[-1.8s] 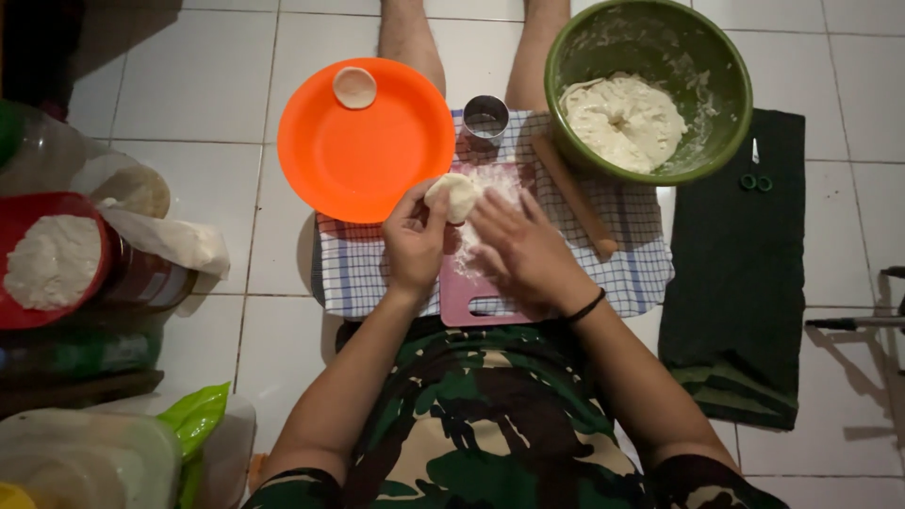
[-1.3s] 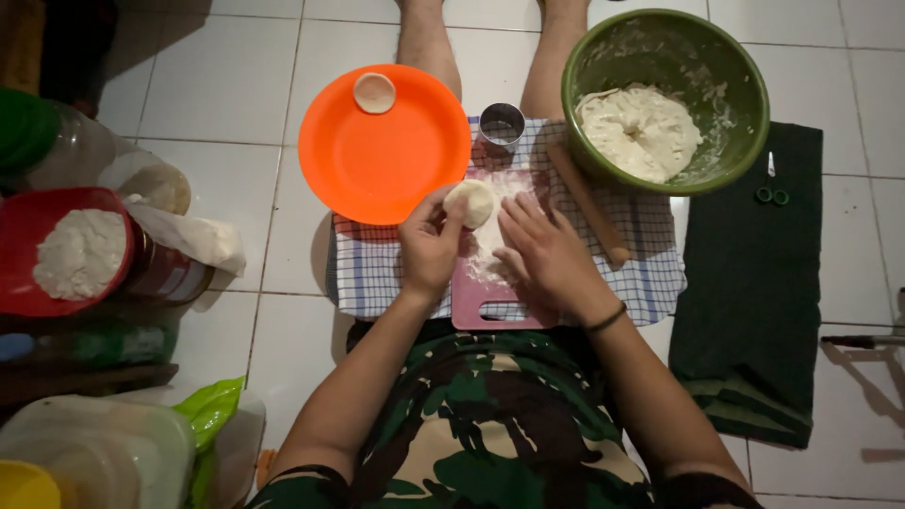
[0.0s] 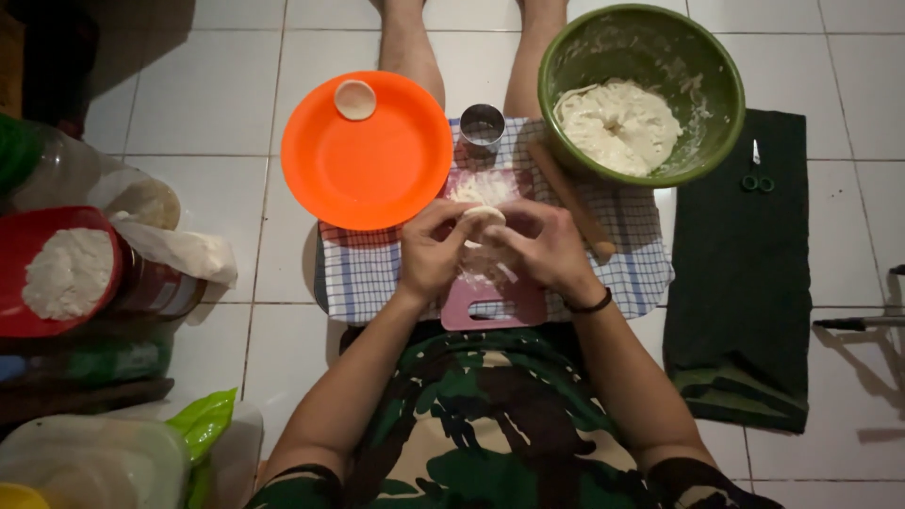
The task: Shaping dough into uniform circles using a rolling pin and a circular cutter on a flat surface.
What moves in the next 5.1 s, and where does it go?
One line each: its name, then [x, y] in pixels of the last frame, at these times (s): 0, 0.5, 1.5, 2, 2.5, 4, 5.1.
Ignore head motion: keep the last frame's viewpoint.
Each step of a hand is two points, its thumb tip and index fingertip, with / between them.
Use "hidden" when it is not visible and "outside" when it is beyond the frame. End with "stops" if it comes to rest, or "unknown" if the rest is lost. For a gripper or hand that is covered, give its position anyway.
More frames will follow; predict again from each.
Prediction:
small flattened dough piece: [482, 218] [487, 220] [471, 204] [436, 190] [444, 191] [488, 214] [484, 231]
left hand: [488, 218]/[482, 206] [484, 211]/[481, 193] [463, 200]/[462, 193] [416, 181]/[415, 176] [426, 182]/[425, 175] [488, 215]/[479, 191] [471, 243]/[469, 229]
right hand: [483, 237]/[486, 214] [502, 229]/[492, 217] [496, 236]/[488, 207] [472, 262]/[461, 221] [469, 230]/[453, 194] [494, 219]/[499, 199] [512, 244]/[493, 215]

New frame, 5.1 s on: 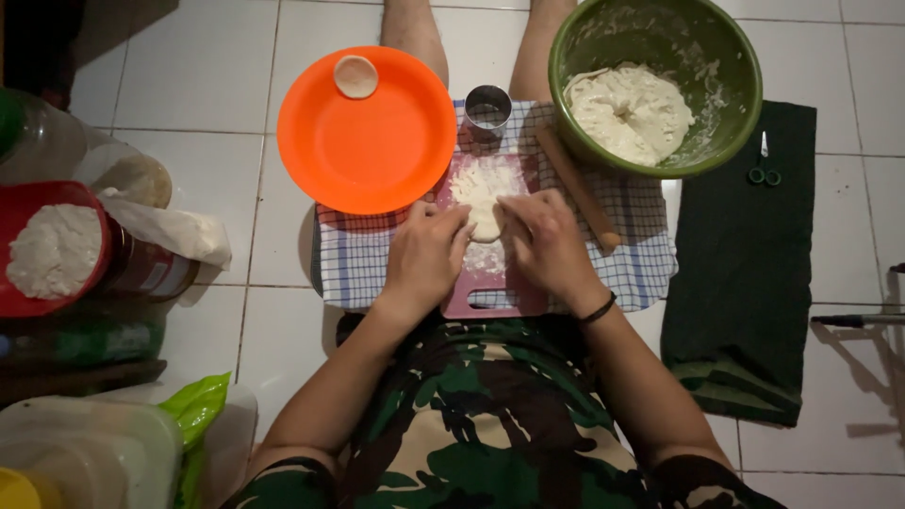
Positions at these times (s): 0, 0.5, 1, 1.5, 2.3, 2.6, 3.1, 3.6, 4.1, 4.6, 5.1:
wooden rolling pin: [577, 187] [577, 187] [577, 183] [488, 215] [482, 228] [485, 232] [486, 230] [484, 208] [482, 198] [483, 196] [488, 206]
left hand: [469, 232]/[468, 217] [479, 235]/[481, 215] [491, 245]/[489, 227] [465, 230]/[466, 214] [463, 243]/[462, 234] [464, 248]/[465, 245] [465, 244]/[465, 237] [458, 215]/[458, 208] [453, 193]/[448, 195] [465, 213]/[454, 197] [465, 217]/[457, 205]
right hand: [512, 233]/[493, 202] [545, 221]/[536, 203] [577, 217]/[595, 210] [524, 237]/[508, 205] [525, 249]/[511, 238] [526, 253]/[511, 253] [525, 242]/[510, 253] [526, 209]/[505, 201] [512, 182]/[511, 178] [513, 199]/[510, 177] [529, 212]/[521, 190]

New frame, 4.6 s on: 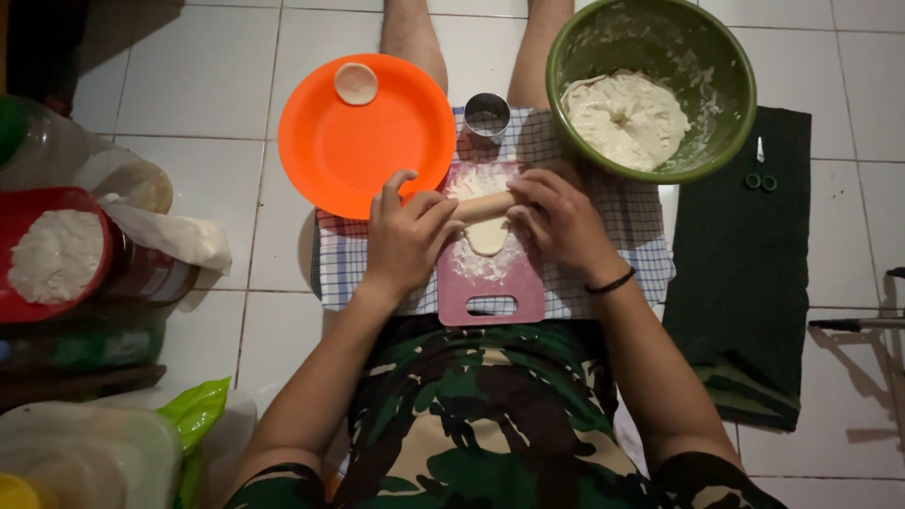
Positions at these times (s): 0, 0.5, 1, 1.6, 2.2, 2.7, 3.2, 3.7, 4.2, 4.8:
wooden rolling pin: [485, 206] [490, 218] [476, 233] [473, 233] [460, 228] [478, 223] [493, 221] [502, 227] [495, 228] [510, 226]
left hand: [467, 221]/[456, 205] [466, 225]/[458, 213] [466, 267]/[452, 247] [466, 259]/[457, 245] [455, 249]/[448, 236] [475, 256]/[473, 247] [489, 264]/[492, 254] [498, 271]/[502, 255] [473, 251]/[477, 237] [488, 201]/[495, 196]
right hand: [514, 208]/[511, 185] [530, 221]/[522, 199] [512, 202]/[500, 195] [491, 191]/[485, 183] [470, 174]/[476, 172] [496, 189]/[486, 175] [516, 198]/[508, 186] [520, 202]/[515, 187] [538, 218]/[525, 199] [535, 267]/[539, 242]

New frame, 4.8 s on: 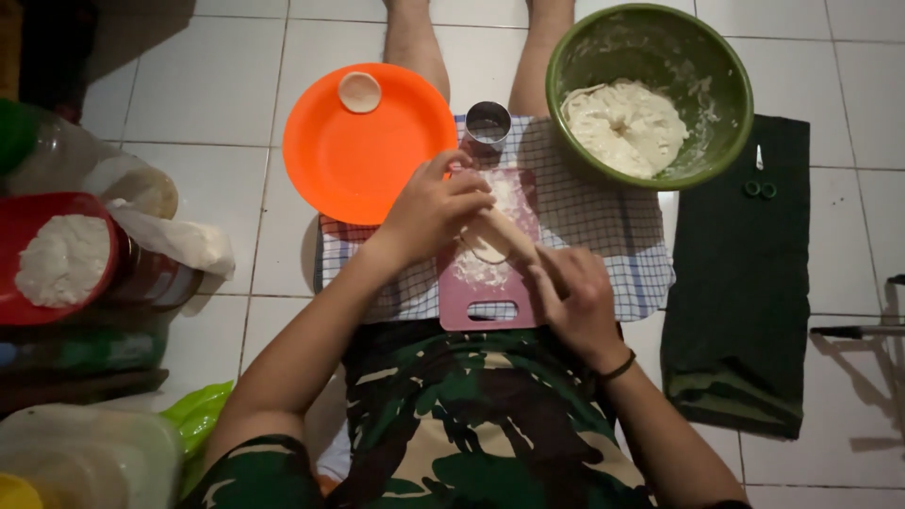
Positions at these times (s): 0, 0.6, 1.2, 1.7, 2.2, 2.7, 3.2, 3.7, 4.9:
wooden rolling pin: [506, 230] [492, 237] [478, 244] [474, 250] [492, 241] [515, 225] [499, 231] [485, 247] [484, 218]
left hand: [484, 206]/[491, 201] [464, 210]/[468, 207] [457, 228]/[461, 217] [452, 220]/[446, 227] [476, 211]/[478, 211] [509, 182]/[513, 175] [485, 215]/[476, 208] [462, 254]/[458, 242] [456, 201]/[449, 196]
right hand: [531, 271]/[535, 246] [511, 275]/[505, 265] [510, 280]/[502, 261] [497, 286]/[484, 279] [522, 274]/[512, 254] [545, 244]/[544, 231] [520, 261]/[518, 246] [518, 276]/[502, 272] [524, 195]/[519, 186]

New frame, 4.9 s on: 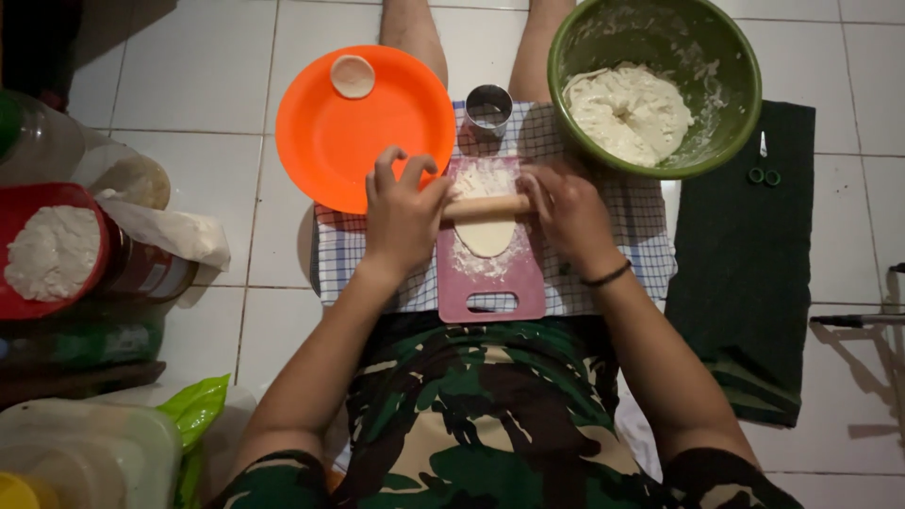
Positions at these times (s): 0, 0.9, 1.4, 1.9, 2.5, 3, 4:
wooden rolling pin: [486, 208] [527, 212] [573, 184] stops
round metal cutter: [488, 109] [488, 109] [488, 109] [496, 140] [488, 218] stops
left hand: [456, 189]/[449, 185] [447, 207]/[450, 189] [476, 150]/[475, 123] [489, 159]/[476, 154] [478, 235]/[472, 193] [475, 227]/[473, 198] [473, 221]/[474, 203]
right hand: [526, 183]/[521, 174] [558, 239]/[561, 225] [585, 223]/[604, 213] [518, 180]/[535, 138] [505, 231]/[505, 204] [506, 225]/[505, 201] [512, 215]/[508, 197]

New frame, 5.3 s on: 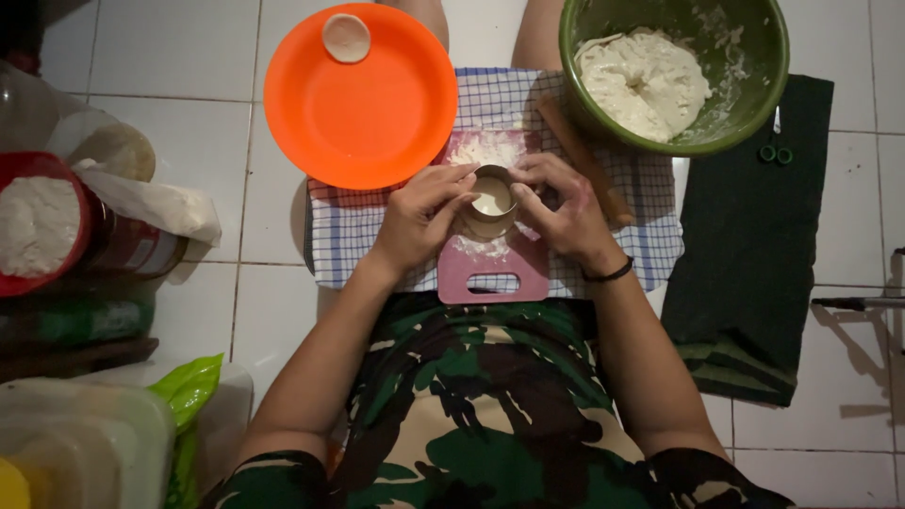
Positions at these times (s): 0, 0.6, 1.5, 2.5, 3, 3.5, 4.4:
small flattened dough piece: [488, 211] [488, 211] [488, 211] [488, 211] [488, 211] [488, 211] [480, 193]
round metal cutter: [491, 195] [493, 194] [485, 198] [491, 193] [497, 188] [505, 178] [534, 163]
left hand: [474, 193]/[478, 194] [460, 183]/[465, 165] [453, 182]/[465, 168] [464, 187]/[468, 173] [464, 207]/[469, 196] [463, 206]/[468, 193] [481, 193]/[464, 158]
right hand: [512, 190]/[514, 178] [483, 216]/[483, 165] [489, 219]/[472, 179] [494, 226]/[477, 164] [491, 213]/[482, 152] [493, 204]/[489, 132] [538, 183]/[582, 126]

